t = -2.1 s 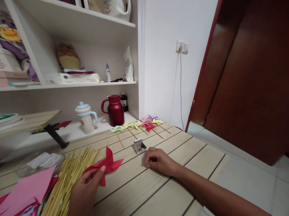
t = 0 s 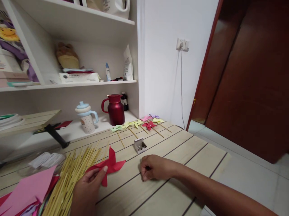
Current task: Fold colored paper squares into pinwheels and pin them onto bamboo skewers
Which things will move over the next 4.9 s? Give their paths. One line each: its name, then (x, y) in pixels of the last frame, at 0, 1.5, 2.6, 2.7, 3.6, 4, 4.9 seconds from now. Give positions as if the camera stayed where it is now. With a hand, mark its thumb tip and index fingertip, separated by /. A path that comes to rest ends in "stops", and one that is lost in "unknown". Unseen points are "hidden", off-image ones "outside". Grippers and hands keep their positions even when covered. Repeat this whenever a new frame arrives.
red paper pinwheel: (109, 166) (112, 167) (110, 167) (109, 165) (100, 164) (103, 164) (105, 164)
small metal pin: hidden (144, 182) hidden hidden (105, 168) stops
left hand: (109, 167)/(105, 168) (112, 167)/(107, 169) (110, 166)/(107, 170) (109, 166)/(105, 169) (101, 165)/(100, 168) (104, 166)/(103, 167) (104, 167)/(103, 170)
right hand: (146, 181)/(145, 181) (146, 191)/(142, 184) (122, 175)/(122, 174) (116, 174)/(116, 174) (105, 168)/(106, 165) (106, 168)/(108, 169) (109, 167)/(110, 168)

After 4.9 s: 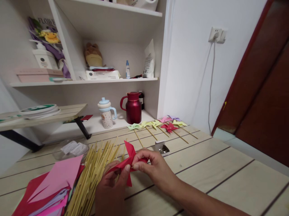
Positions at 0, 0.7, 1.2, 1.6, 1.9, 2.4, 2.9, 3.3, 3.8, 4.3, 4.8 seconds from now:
left hand: (128, 164)/(125, 167) (129, 164)/(129, 166) (129, 165)/(124, 168) (128, 169)/(126, 169) (125, 168)/(121, 166) (124, 167)/(120, 165) (122, 164)/(118, 159) (125, 165)/(121, 164) (125, 166)/(122, 166) (125, 166)/(125, 164) (125, 165)/(124, 163)
right hand: (134, 166)/(134, 168) (133, 166)/(134, 166) (132, 165)/(136, 141) (132, 165)/(131, 154) (131, 165)/(136, 165) (132, 164)/(130, 162) (132, 164)/(134, 163) (133, 166)/(135, 165) (134, 165)/(133, 165) (133, 164)/(134, 164) (133, 164)/(135, 162)

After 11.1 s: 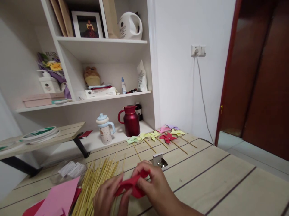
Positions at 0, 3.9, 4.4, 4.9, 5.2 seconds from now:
red paper pinwheel: (133, 182) (141, 167) (142, 162) (145, 160) (147, 157)
right hand: (136, 180)/(134, 180) (143, 169)/(146, 160) (145, 165)/(147, 159) (148, 163)/(149, 156) (148, 158)/(149, 153)

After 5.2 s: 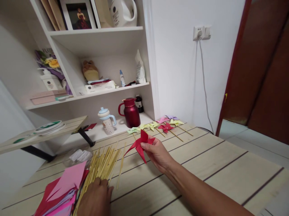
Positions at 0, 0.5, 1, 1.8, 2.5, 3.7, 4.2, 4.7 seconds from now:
red paper pinwheel: (140, 144) (145, 139) (148, 133) (153, 129) (153, 129) (149, 135) stops
bamboo skewer: (121, 166) (121, 166) (121, 166) hidden hidden (126, 170) (130, 174) (149, 180)
left hand: (108, 187)/(108, 192) (116, 180)/(119, 175) (120, 153)/(120, 152) (128, 153)/(127, 156) (129, 162)/(129, 162) (127, 152)/(127, 158) (129, 153)/(129, 151) (138, 157)/(136, 160)
right hand: (141, 144)/(143, 140) (145, 140)/(146, 136) (149, 134)/(149, 130) (155, 130)/(153, 126) (154, 130)/(154, 127) (150, 136)/(148, 132) (146, 139)/(146, 135) (149, 138)/(148, 133)

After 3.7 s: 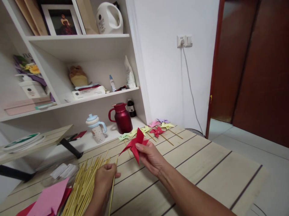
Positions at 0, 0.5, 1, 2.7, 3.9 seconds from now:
red paper pinwheel: (135, 145) (133, 148) (135, 147) (132, 150) (127, 162)
bamboo skewer: (113, 185) (118, 189) (139, 194) hidden (104, 187)
left hand: (117, 163)/(117, 170) (118, 164)/(118, 161) (127, 169)/(125, 172) unknown
right hand: (136, 145)/(135, 141) (133, 150)/(133, 145) (135, 148)/(135, 142) (132, 152)/(133, 147) (127, 164)/(127, 157)

